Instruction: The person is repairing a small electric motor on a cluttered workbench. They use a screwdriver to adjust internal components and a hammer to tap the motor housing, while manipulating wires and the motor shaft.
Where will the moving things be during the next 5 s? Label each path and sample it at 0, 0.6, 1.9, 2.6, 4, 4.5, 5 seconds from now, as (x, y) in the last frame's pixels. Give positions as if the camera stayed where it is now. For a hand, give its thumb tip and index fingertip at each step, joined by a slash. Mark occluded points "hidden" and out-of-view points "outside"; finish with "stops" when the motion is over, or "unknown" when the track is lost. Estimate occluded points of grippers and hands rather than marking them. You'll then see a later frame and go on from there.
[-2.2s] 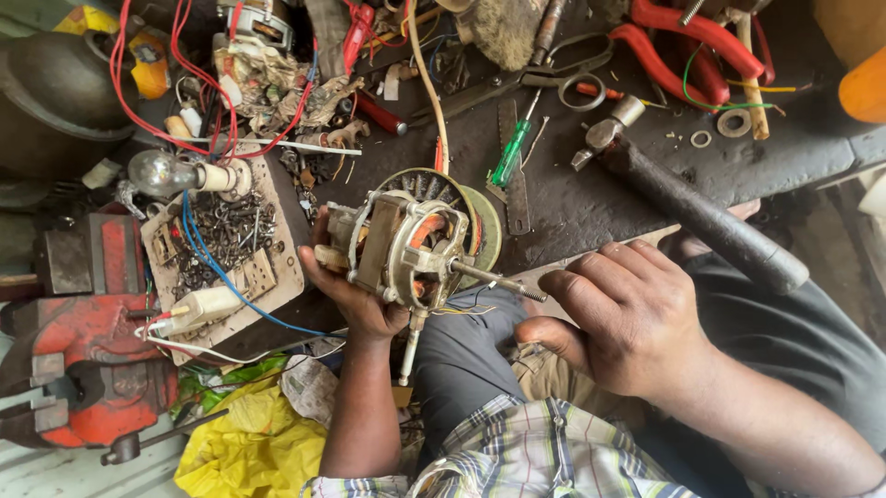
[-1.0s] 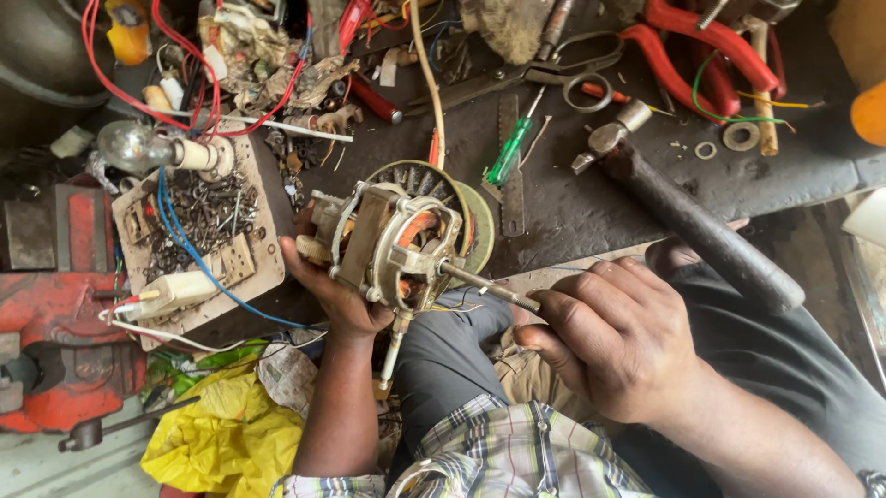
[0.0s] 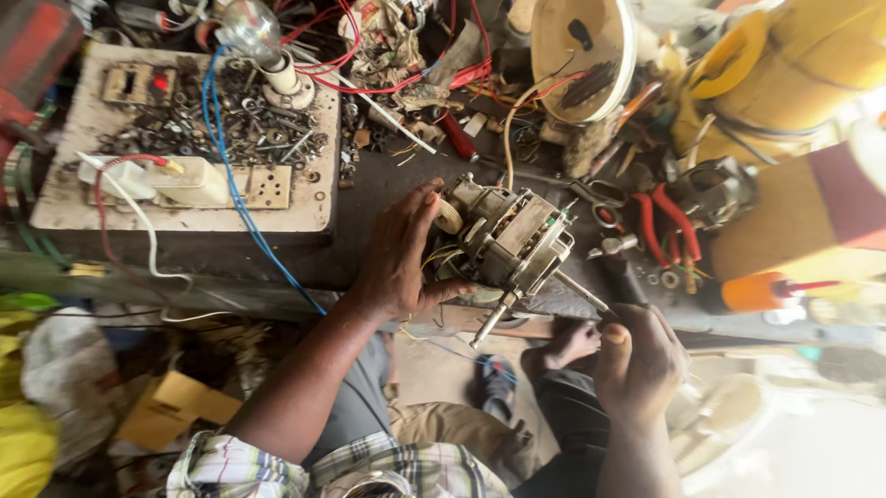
small metal electric fan motor: (509, 241) (527, 217) (533, 218) (532, 220) (486, 215) stops
left hand: (471, 286)/(430, 192) (481, 272)/(432, 185) (483, 274)/(434, 187) (483, 274)/(432, 185) (449, 271)/(389, 170) (444, 272)/(385, 174) (443, 274)/(383, 175)
right hand: (614, 316)/(612, 314) (631, 278)/(639, 274) (651, 282)/(645, 287) (615, 289)/(649, 270) (564, 329)/(603, 288) (558, 334)/(608, 281) (557, 337)/(609, 281)

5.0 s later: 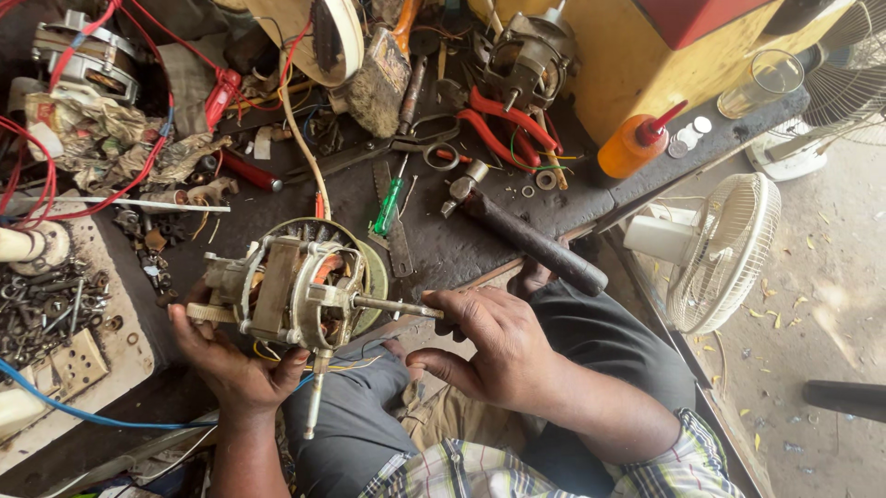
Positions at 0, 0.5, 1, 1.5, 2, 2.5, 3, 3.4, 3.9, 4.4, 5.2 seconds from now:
small metal electric fan motor: (291, 290) (291, 287) (299, 287) (309, 289) (309, 282) (315, 275) (318, 273) (345, 257) (354, 257) (324, 266) (331, 270)
left hand: (302, 355)/(173, 308) (305, 351)/(177, 306) (308, 350)/(179, 301) (317, 347)/(188, 307) (322, 337)/(202, 299) (320, 334)/(202, 292) (320, 333)/(204, 292) (346, 327)/(240, 286) (346, 328)/(243, 288) (325, 327)/(216, 282) (332, 327)/(221, 291)
right hand: (412, 373)/(429, 296) (413, 370)/(431, 296) (418, 364)/(433, 292) (416, 357)/(432, 292) (418, 337)/(435, 291) (421, 291)/(417, 276) (423, 288)/(423, 272) (458, 268)/(466, 255) (462, 261)/(461, 248) (432, 290)/(429, 272) (447, 287)/(437, 271)

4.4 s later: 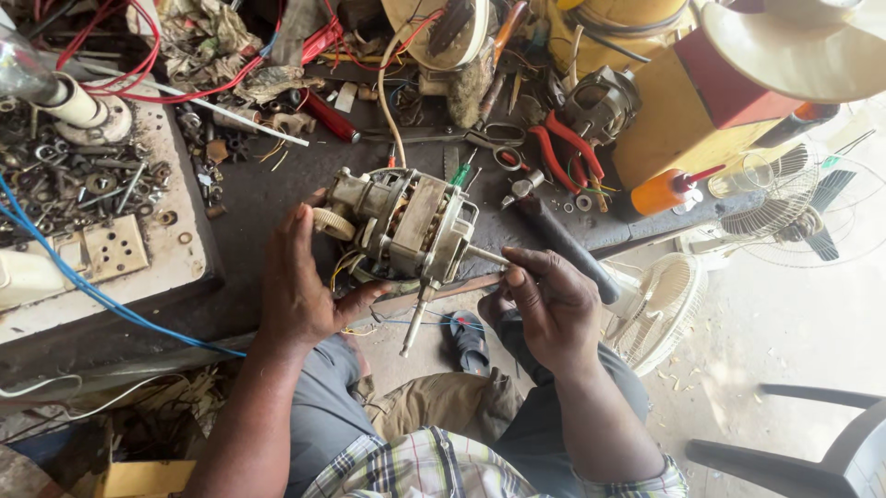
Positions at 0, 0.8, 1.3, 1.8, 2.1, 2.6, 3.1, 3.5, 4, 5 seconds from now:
small metal electric fan motor: (413, 224) (415, 230) (409, 235) (412, 233) (409, 232) (419, 228) (423, 242) (434, 247) (417, 264) (410, 273)
green spool of copper wire: (404, 271) (404, 271) (404, 271) (404, 271) (404, 271) (404, 271) (404, 271) (404, 271) (414, 230) (380, 156)
left hand: (384, 287)/(304, 209) (387, 289)/(305, 220) (385, 300)/(299, 229) (382, 298)/(292, 224) (382, 298)/(291, 224) (368, 303)/(321, 223) (502, 229)/(475, 195) (510, 276)/(478, 196) (461, 336)/(456, 210) (457, 337)/(468, 229)
right hand: (512, 271)/(510, 255) (522, 272)/(514, 256) (513, 277)/(511, 258) (510, 272)/(509, 251) (508, 273)/(506, 254) (516, 279)/(518, 258) (512, 276)/(538, 298) (502, 315)/(527, 274) (413, 335)/(427, 285) (486, 319)/(490, 325)

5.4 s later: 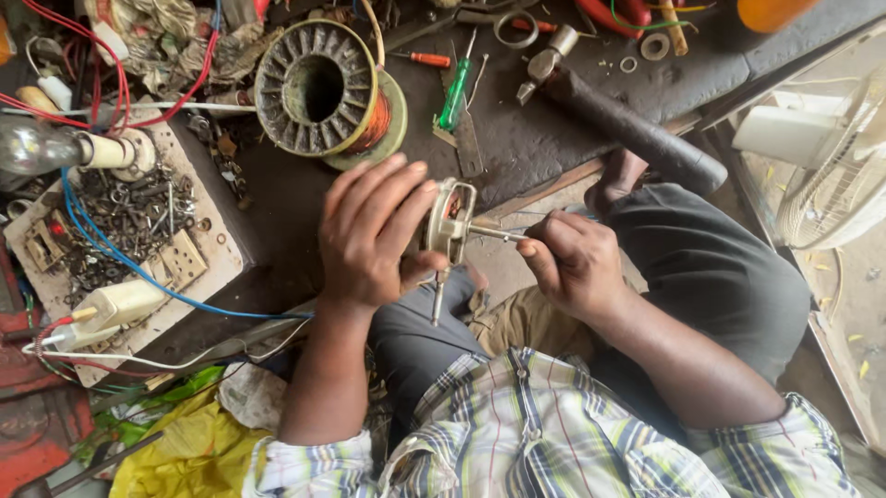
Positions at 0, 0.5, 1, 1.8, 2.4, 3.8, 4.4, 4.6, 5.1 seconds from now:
small metal electric fan motor: (419, 219) (419, 206) (430, 202) (417, 181) (423, 188) (433, 185) (430, 176) (432, 184) (448, 182)
green spool of copper wire: (330, 94) (330, 94) (330, 94) (330, 94) (330, 94) (330, 94) (306, 82) (177, 15) outside
left hand: (446, 260)/(426, 187) (448, 263)/(430, 173) (452, 266)/(444, 173) (457, 239)/(430, 165) (461, 243)/(425, 164) (396, 229)/(319, 179) (260, 122)/(262, 115) (116, 66)/(126, 57) (448, 251)/(454, 143)
right hand: (519, 245)/(535, 249) (521, 227)/(545, 248) (521, 242)/(528, 255) (517, 230)/(536, 243) (508, 255)/(532, 219) (522, 240)/(529, 222) (520, 235)/(524, 218) (517, 235)/(522, 217) (522, 225)/(527, 212)

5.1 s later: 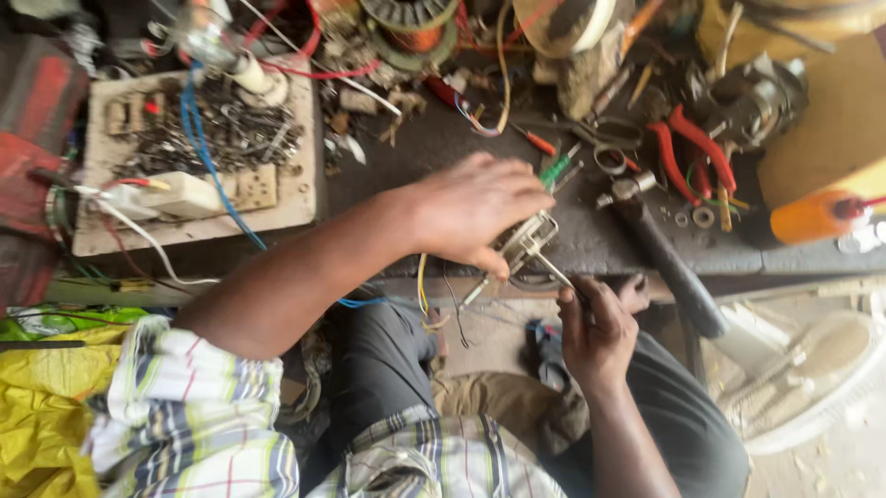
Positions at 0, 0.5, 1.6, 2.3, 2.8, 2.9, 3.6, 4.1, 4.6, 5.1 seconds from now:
small metal electric fan motor: (509, 230) (490, 241) (479, 219) (472, 210) stops
left hand: (499, 275)/(553, 194) (502, 281)/(522, 205) (463, 249)/(411, 210) (284, 130)/(276, 134) (320, 120)/(318, 120) (348, 135)/(351, 135) (498, 308)/(516, 276) (516, 235)/(490, 144) (512, 252)/(493, 139) (514, 248)/(491, 137)
right hand: (565, 285)/(573, 277) (559, 299)/(585, 269) (544, 302)/(566, 274) (547, 299)/(565, 274) (541, 302)/(558, 276) (540, 303)/(556, 277) (524, 315)/(532, 295) (529, 252)/(535, 237) (530, 242)/(536, 226) (530, 228)/(538, 215)

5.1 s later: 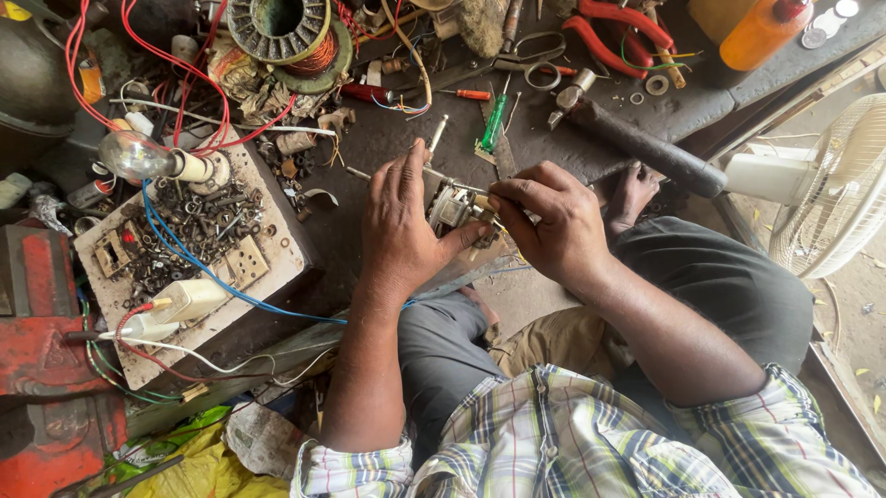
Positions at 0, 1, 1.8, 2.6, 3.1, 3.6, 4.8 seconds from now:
left hand: (490, 230)/(414, 138) (486, 230)/(414, 143) (466, 237)/(400, 162) stops
right hand: (495, 205)/(496, 189) (475, 204)/(476, 189) (470, 193)/(480, 188) stops

